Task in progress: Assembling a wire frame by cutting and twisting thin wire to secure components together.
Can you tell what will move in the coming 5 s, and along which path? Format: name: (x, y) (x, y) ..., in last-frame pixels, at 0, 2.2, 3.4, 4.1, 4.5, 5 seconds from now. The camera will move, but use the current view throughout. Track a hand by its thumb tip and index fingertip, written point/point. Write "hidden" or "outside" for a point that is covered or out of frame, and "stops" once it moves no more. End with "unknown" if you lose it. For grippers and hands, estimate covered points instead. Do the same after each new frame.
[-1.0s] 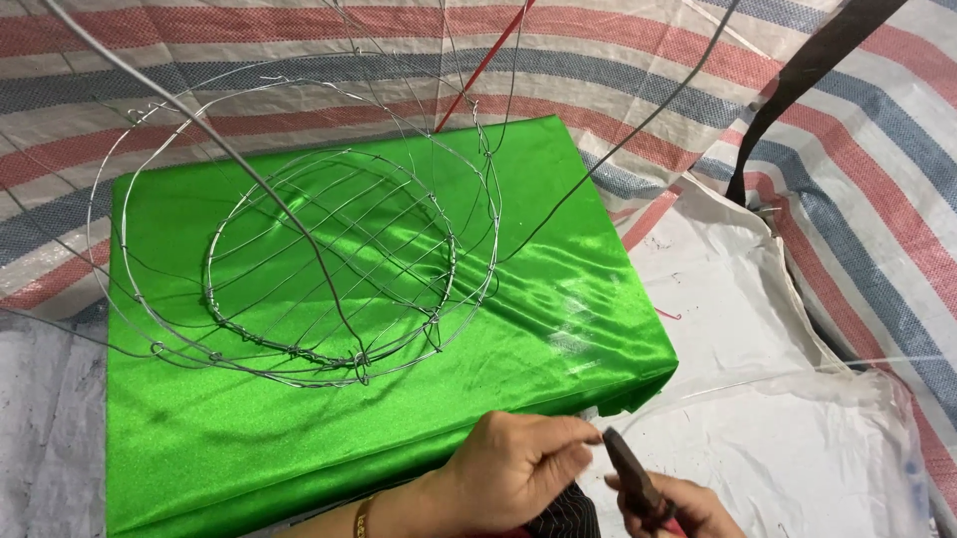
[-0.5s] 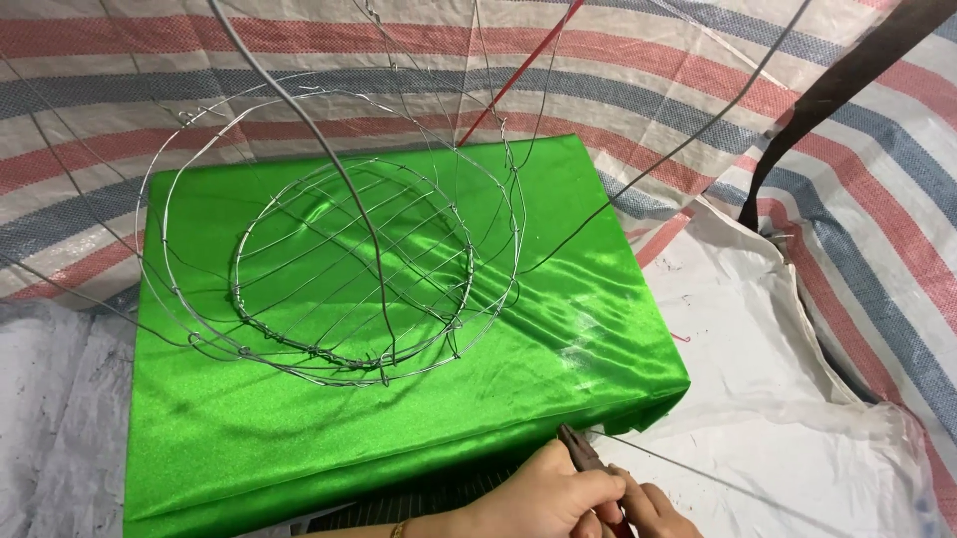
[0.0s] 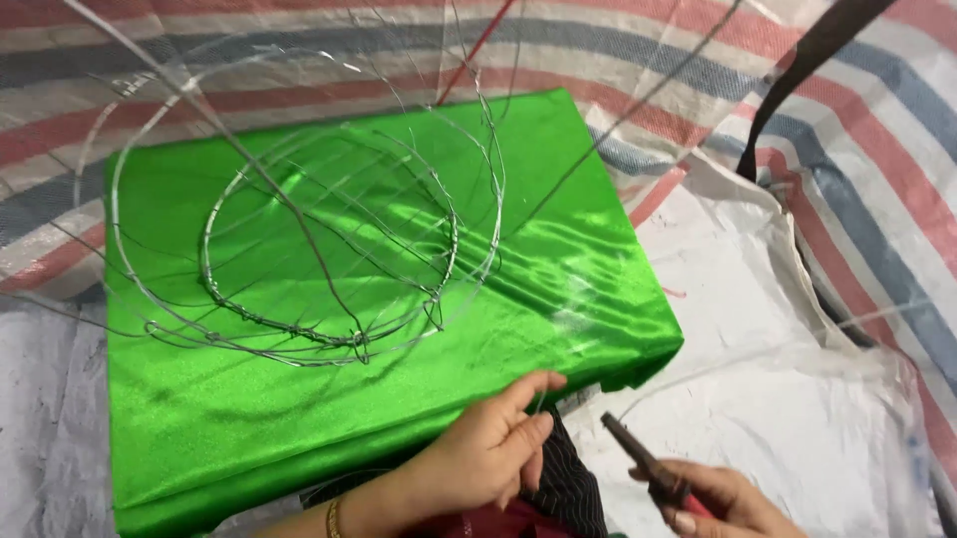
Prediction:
red-handled pliers: (661, 478) (636, 350) hidden (380, 438) stops
long thin wire strand: (763, 353) (685, 272) (258, 295) (289, 285) (233, 266) (292, 202)
left hand: (547, 427)/(566, 392) (479, 420)/(489, 410) (270, 398)/(281, 384) (293, 341)/(281, 305) (288, 326)/(306, 319) (297, 314)/(310, 331)
right hand: (673, 513)/(639, 470) (649, 388)/(635, 326) (175, 352)/(128, 340) (294, 366)/(294, 366) (267, 329)/(254, 322) (303, 251)/(282, 249)

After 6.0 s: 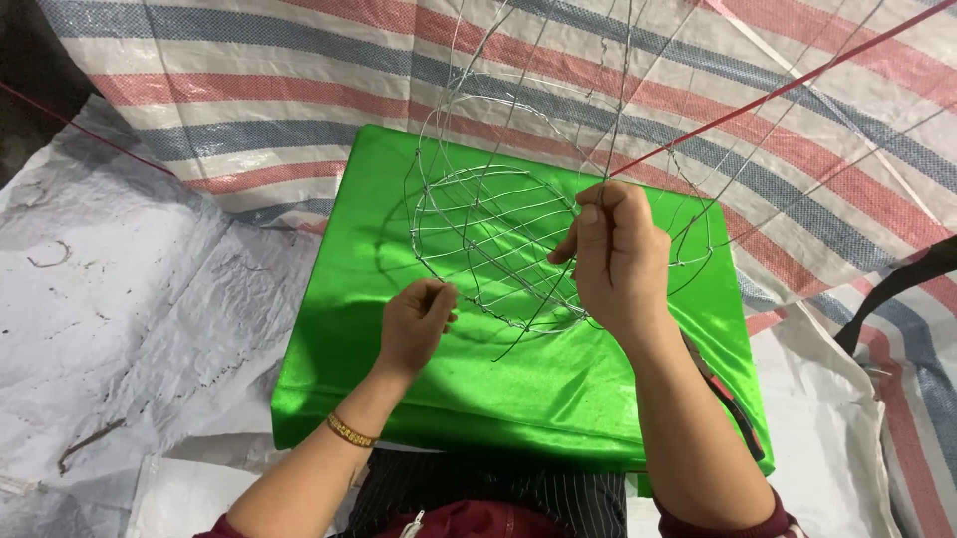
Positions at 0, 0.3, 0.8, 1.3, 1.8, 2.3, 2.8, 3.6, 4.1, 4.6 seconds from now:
round wire basket frame: (523, 224) (524, 214) (537, 203) (541, 197) (544, 196) (545, 197) (543, 193) (540, 198) (600, 178) (624, 247)
long thin wire strand: (607, 172) (615, 154) (640, 123) (649, 119) (743, 147) (778, 162) (753, 156) (603, 142) (736, 67) outside
left hand: (453, 292)/(454, 299) (489, 308)/(489, 307) (500, 292)/(502, 287) (505, 295)/(505, 284) (508, 291)/(508, 279) (511, 293)/(512, 274) (508, 288)/(501, 279) (524, 300)/(522, 287) (464, 259)/(491, 265) (460, 198)/(488, 187)
right hand: (594, 210)/(580, 203) (602, 198)/(588, 191) (621, 166)/(609, 160) (635, 155)/(620, 151) (718, 170)/(704, 160) (750, 169)/(743, 167) (713, 170)/(707, 166) (595, 152)/(575, 155) (805, 53)/(769, 58) outside

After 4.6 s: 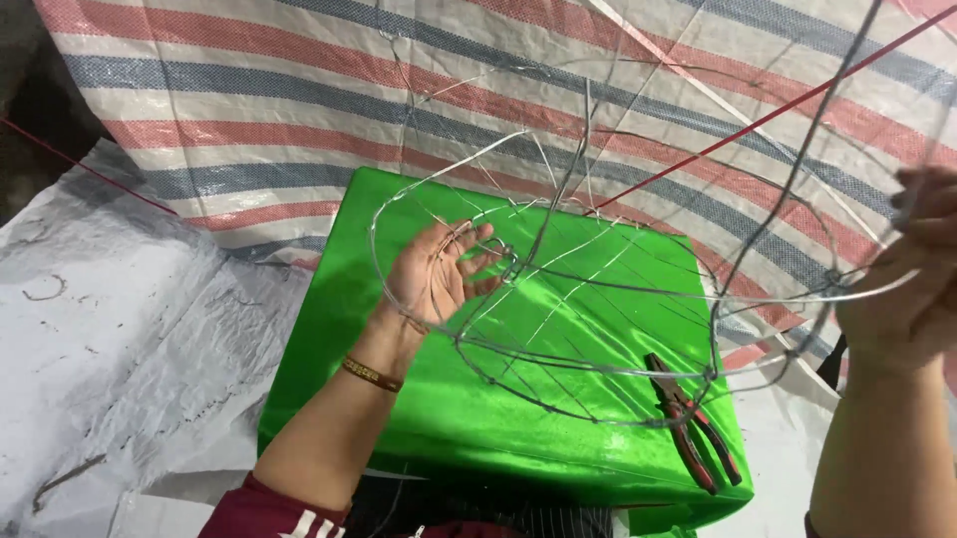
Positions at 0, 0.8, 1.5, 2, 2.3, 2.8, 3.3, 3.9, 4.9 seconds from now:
round wire basket frame: (598, 276) (534, 263) (519, 270) (518, 268) (521, 268) (519, 264) (501, 268) (493, 266) (486, 261)
long thin wire strand: (890, 239) (718, 179) (714, 191) (713, 183) (725, 194) (783, 356) (568, 97) (550, 83) outside
left hand: (445, 231)/(472, 222) (452, 308)/(416, 283) (432, 250)/(430, 247) (424, 224)/(404, 211) (412, 215)/(419, 212) (401, 211)/(409, 214) (409, 215)/(400, 218) (403, 214)/(399, 217) (414, 210)/(426, 232)
right hand: (927, 235)/(888, 235) (703, 186)/(687, 185) (701, 191)/(692, 193) (702, 191)/(689, 200) (731, 196)/(720, 201) (841, 294)/(806, 280) (533, 72)/(516, 66) (515, 81)/(497, 75) outside/(449, 46)

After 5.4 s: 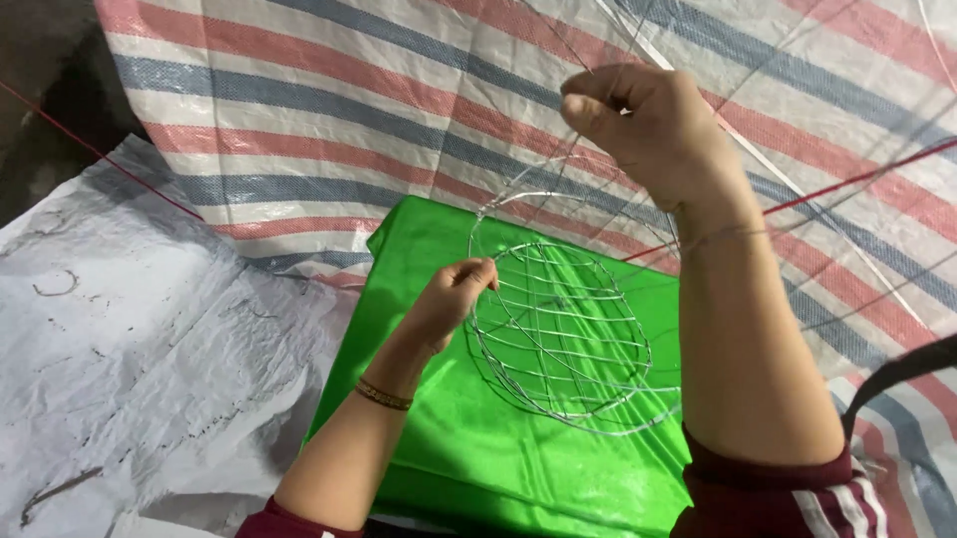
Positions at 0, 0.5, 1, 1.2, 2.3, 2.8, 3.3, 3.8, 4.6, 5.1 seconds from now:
round wire basket frame: (571, 306) (584, 312) (592, 319) (587, 318) (591, 311) (597, 313) (593, 312) (604, 296) (600, 263) (598, 253)
long thin wire strand: (586, 90) (711, 242) (727, 187) (698, 168) (927, 332) (667, 416) (622, 294) (671, 245) (837, 371) (805, 310)
left hand: (491, 267)/(495, 289) (493, 267)/(502, 285) (505, 308)/(510, 303) (509, 315)/(526, 308) (504, 310)/(516, 318) (529, 310)/(530, 313) (503, 285)/(510, 297) (530, 364)/(489, 346) (557, 323)/(555, 330) (569, 333)/(558, 327)
right hand: (575, 105)/(570, 103) (710, 227)/(697, 224) (699, 188)/(649, 198) (671, 152)/(628, 176) outside (675, 369)/(668, 363) (642, 351)/(643, 344) (678, 276)/(678, 271) outside/(953, 329) (856, 301)/(862, 301)

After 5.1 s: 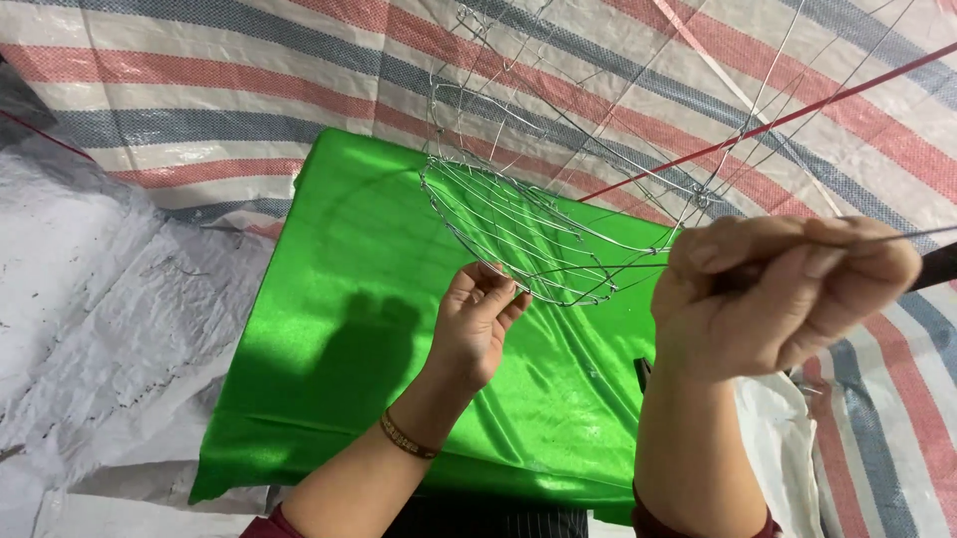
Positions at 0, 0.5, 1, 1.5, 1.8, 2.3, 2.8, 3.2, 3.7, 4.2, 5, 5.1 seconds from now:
round wire basket frame: (541, 194) (538, 196) (535, 189) (536, 199) (536, 213) (540, 223) (571, 227) (575, 239) (579, 239) (586, 233) (574, 238) (574, 240)
long thin wire strand: (763, 257) (727, 162) (676, 154) (656, 165) (624, 169) (606, 182) (583, 200) (569, 189) (578, 178) (587, 173) (576, 174) (575, 176)
left hand: (510, 286)/(497, 280) (506, 283)/(498, 279) (505, 283)/(510, 308) (503, 292)/(505, 322) (501, 301)/(509, 314) (497, 305)/(499, 310) (506, 319)/(511, 323) (511, 332)/(504, 319) (524, 332)/(538, 341) (542, 324)/(544, 332) (515, 321)/(531, 322) (513, 318)/(529, 325)
right hand: (825, 247)/(832, 247) (726, 162)/(713, 167) (678, 153)/(666, 154) (643, 179)/(638, 178) (620, 193)/(610, 181) (616, 211)/(605, 200) (589, 257)/(574, 262) (568, 231)/(568, 232) (571, 211)/(568, 224) stops

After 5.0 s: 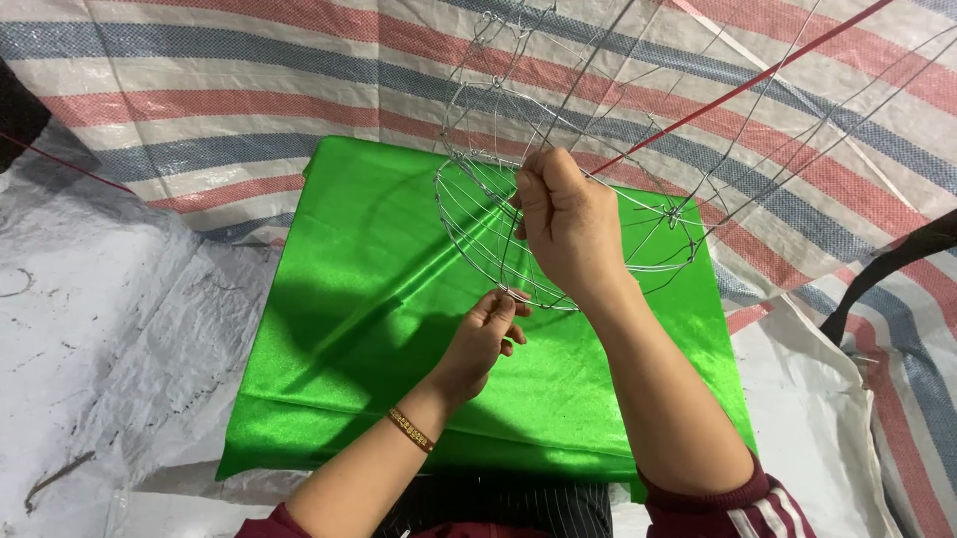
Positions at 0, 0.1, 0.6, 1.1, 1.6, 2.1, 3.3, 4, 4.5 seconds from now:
long thin wire strand: (544, 142) (544, 144) (536, 144) (542, 139) (570, 150) (574, 154) (569, 140) (567, 130) (577, 118)
left hand: (508, 297)/(526, 297) (507, 295)/(525, 301) (502, 328)/(504, 314) (513, 316)/(498, 289) (512, 315)/(496, 279) (519, 304)/(502, 280) (509, 288)/(501, 284) (508, 271)/(501, 270) (504, 256)/(497, 267)
right hand: (524, 174)/(522, 188) (524, 176)/(522, 192) (524, 180)/(523, 195) (528, 182)/(527, 195) (550, 177)/(541, 191) (556, 184)/(546, 201) (553, 168)/(542, 184) (553, 153)/(545, 171) (557, 142)/(549, 163)

